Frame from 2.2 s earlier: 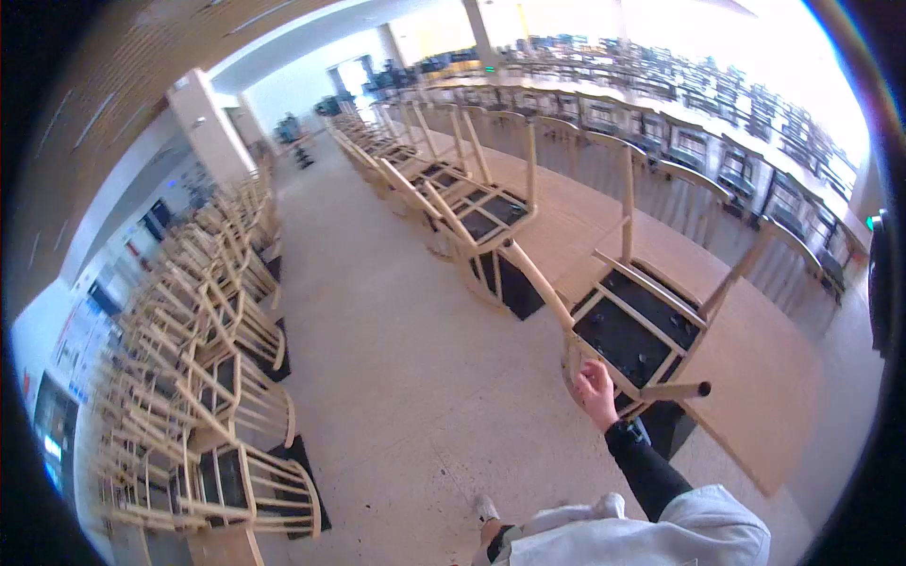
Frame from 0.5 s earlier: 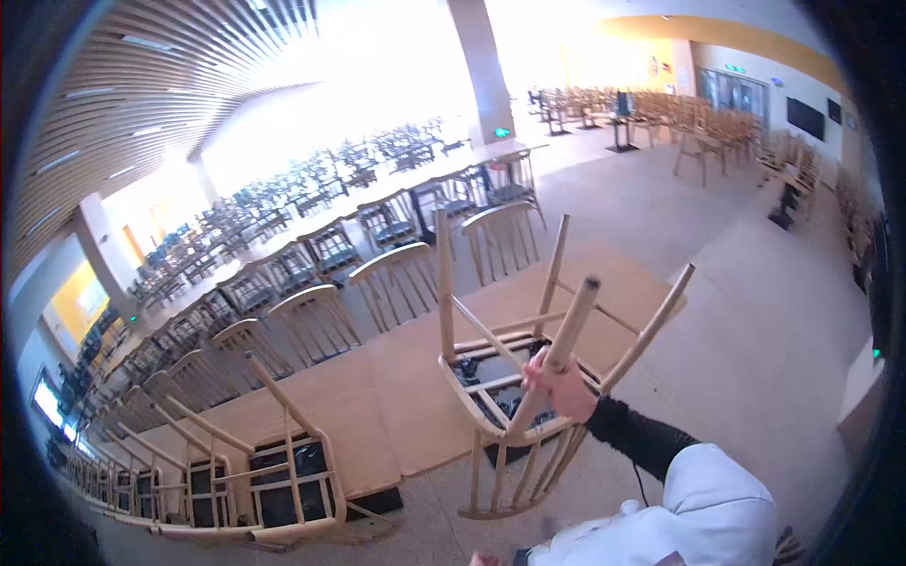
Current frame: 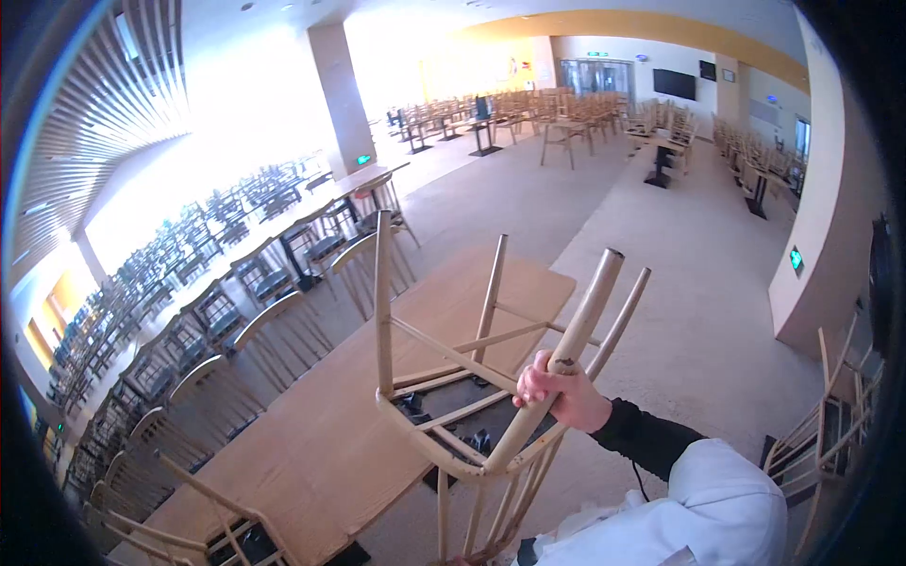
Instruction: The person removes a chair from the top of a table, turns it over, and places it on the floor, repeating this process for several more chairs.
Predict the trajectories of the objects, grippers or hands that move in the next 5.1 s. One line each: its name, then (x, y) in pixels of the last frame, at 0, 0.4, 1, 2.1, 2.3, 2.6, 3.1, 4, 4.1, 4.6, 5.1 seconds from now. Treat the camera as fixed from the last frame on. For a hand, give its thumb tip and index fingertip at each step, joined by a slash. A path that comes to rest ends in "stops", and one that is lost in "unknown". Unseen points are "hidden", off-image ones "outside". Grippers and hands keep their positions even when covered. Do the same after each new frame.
wooden chair with black seat: (474, 417) (567, 384) (699, 383) (635, 398) (629, 396) (635, 385) (628, 388) (593, 394) (596, 392) (598, 390) (587, 399)
left hand: (480, 542)/(477, 538) (500, 524)/(495, 519) (570, 435)/(560, 425) (633, 417)/(621, 410) (650, 406)/(638, 397) (666, 398)/(652, 384) (625, 458)/(620, 445) (633, 432)/(634, 416) (633, 422)/(632, 411) (637, 408)/(630, 394) (566, 514)/(556, 512)
right hand: (539, 373)/(552, 380) (696, 317)/(697, 325) (784, 348)/(783, 358) (696, 398)/(694, 400) (676, 398)/(672, 400) (657, 392)/(653, 394) (654, 392)/(653, 391) (649, 373)/(648, 374) (656, 361)/(652, 365) (667, 359)/(660, 361) (652, 457)/(652, 461)

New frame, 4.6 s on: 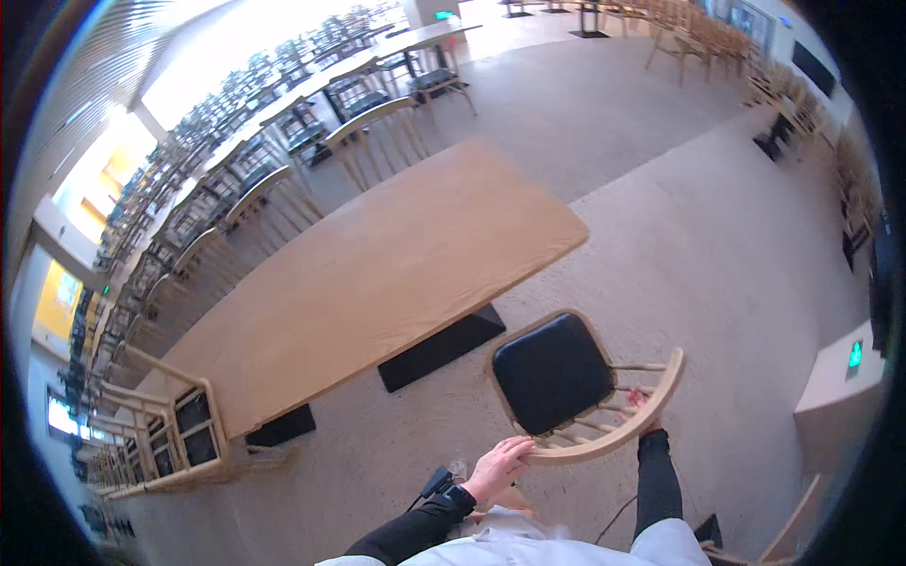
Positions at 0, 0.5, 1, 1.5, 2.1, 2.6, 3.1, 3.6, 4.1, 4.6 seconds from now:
wooden chair with black seat: (197, 429) (197, 429) (197, 429) (197, 429) (208, 431) (199, 433) (172, 430) (226, 436) (260, 499) outside
left hand: (525, 467)/(530, 446) (402, 505)/(402, 495) outside outside outside/(241, 565) (224, 538)/(228, 536) (236, 519)/(240, 514) (240, 524)/(243, 524) (212, 539)/(211, 532) (206, 541)/(203, 530)
right hand: (649, 397)/(641, 391) (570, 482)/(570, 484) (362, 467)/(362, 460) (199, 503)/(191, 488) (173, 487)/(169, 477) (157, 477)/(160, 473) (130, 462)/(133, 462) (143, 494)/(148, 498) outside outside

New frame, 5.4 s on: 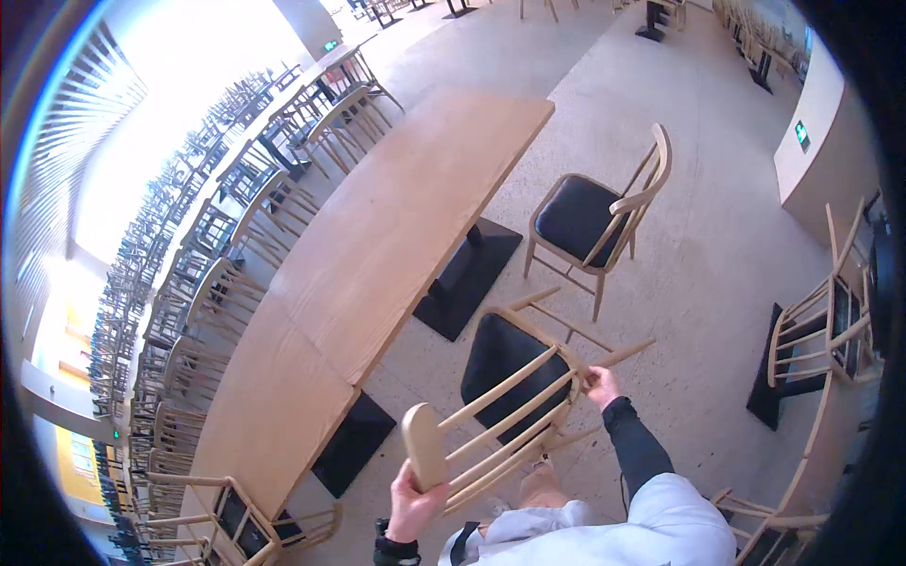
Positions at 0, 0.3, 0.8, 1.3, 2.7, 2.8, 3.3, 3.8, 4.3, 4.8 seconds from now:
wooden chair with black seat: (517, 382) (512, 360) (521, 346) (522, 351) (506, 344) (521, 341) (509, 345) stops
left hand: (449, 485)/(437, 462) (497, 439)/(484, 405) (549, 415)/(532, 371) (512, 437)/(500, 410) (484, 414)/(500, 417) (467, 429)/(484, 428) (383, 560)/(386, 556) outside outside outside
right hand: (590, 368)/(589, 368) (568, 366)/(567, 363) (565, 353)/(558, 354) (585, 342)/(573, 345) (616, 298)/(602, 297) (621, 292)/(610, 295) (532, 438)/(532, 444) outside outside outside

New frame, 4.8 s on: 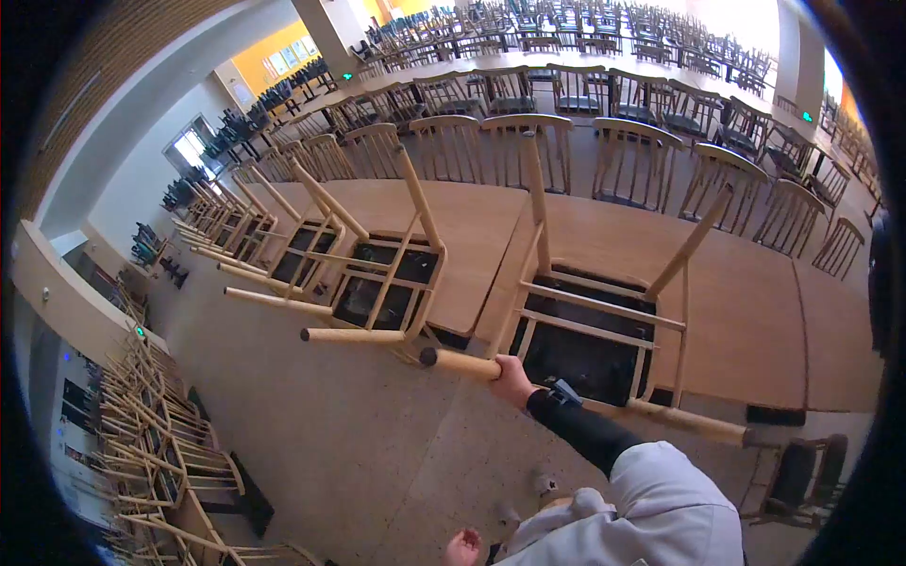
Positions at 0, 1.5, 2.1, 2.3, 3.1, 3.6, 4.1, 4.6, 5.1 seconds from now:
wooden chair with black seat: (583, 340) (681, 542) outside (692, 547) (699, 500) (717, 511) (725, 498) (717, 497) (715, 492)
left hand: (468, 536)/(474, 533) (472, 509)/(490, 493) (646, 530)/(675, 509) (671, 548)/(692, 529) (696, 560)/(708, 545) outside/(690, 558) (702, 551)/(712, 545) (700, 549)/(710, 545) (690, 539)/(700, 530)

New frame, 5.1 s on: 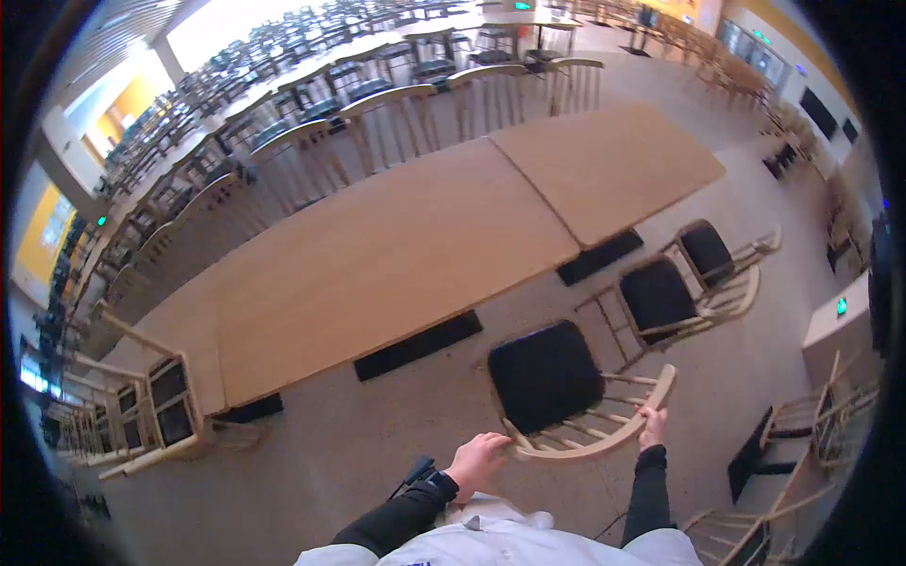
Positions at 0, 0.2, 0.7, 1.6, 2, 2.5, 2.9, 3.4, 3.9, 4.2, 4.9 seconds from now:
wooden chair with black seat: (171, 402) (171, 402) (171, 402) (171, 402) (173, 407) (144, 410) (166, 398) (213, 440) (312, 538) (345, 533) (376, 466)
left hand: (502, 459)/(509, 444) (444, 467)/(444, 454) (321, 534)/(319, 527) (251, 562)/(254, 561) (233, 545)/(237, 544) (209, 529)/(211, 527) (207, 500)/(209, 497) (195, 491)/(200, 486) (191, 488)/(193, 477) (203, 503)/(203, 492) (282, 527)/(286, 512)
right hand: (643, 412)/(654, 395) (652, 404)/(666, 395) (368, 403)/(369, 380) (160, 471)/(151, 456) (147, 466)/(140, 454) (109, 448)/(112, 442) (98, 430)/(101, 430) (126, 506)/(135, 509) outside outside (423, 496)/(426, 488)

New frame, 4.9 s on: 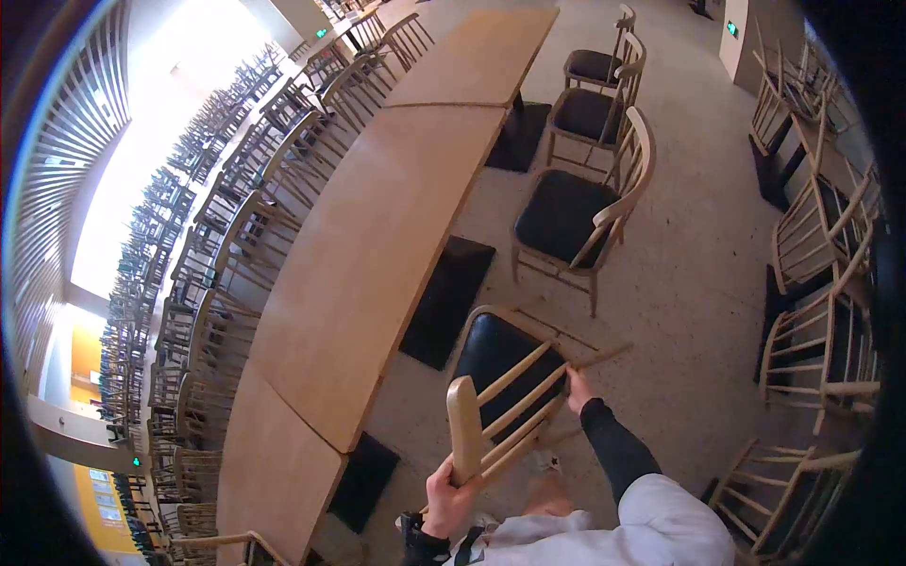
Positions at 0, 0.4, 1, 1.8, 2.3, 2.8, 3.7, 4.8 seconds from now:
wooden chair with black seat: (510, 375) (519, 380) (506, 372) (515, 358) (508, 357) stops
left hand: (480, 477)/(471, 455) (546, 504)/(544, 462) (473, 499)/(479, 479) (517, 474)/(521, 450) (456, 520)/(452, 506) outside outside outside
right hand: (569, 367)/(565, 363) (564, 395)/(558, 395) (577, 337)/(576, 342) (607, 326)/(606, 317) (585, 439)/(586, 435) (404, 503)/(400, 499) outside outside

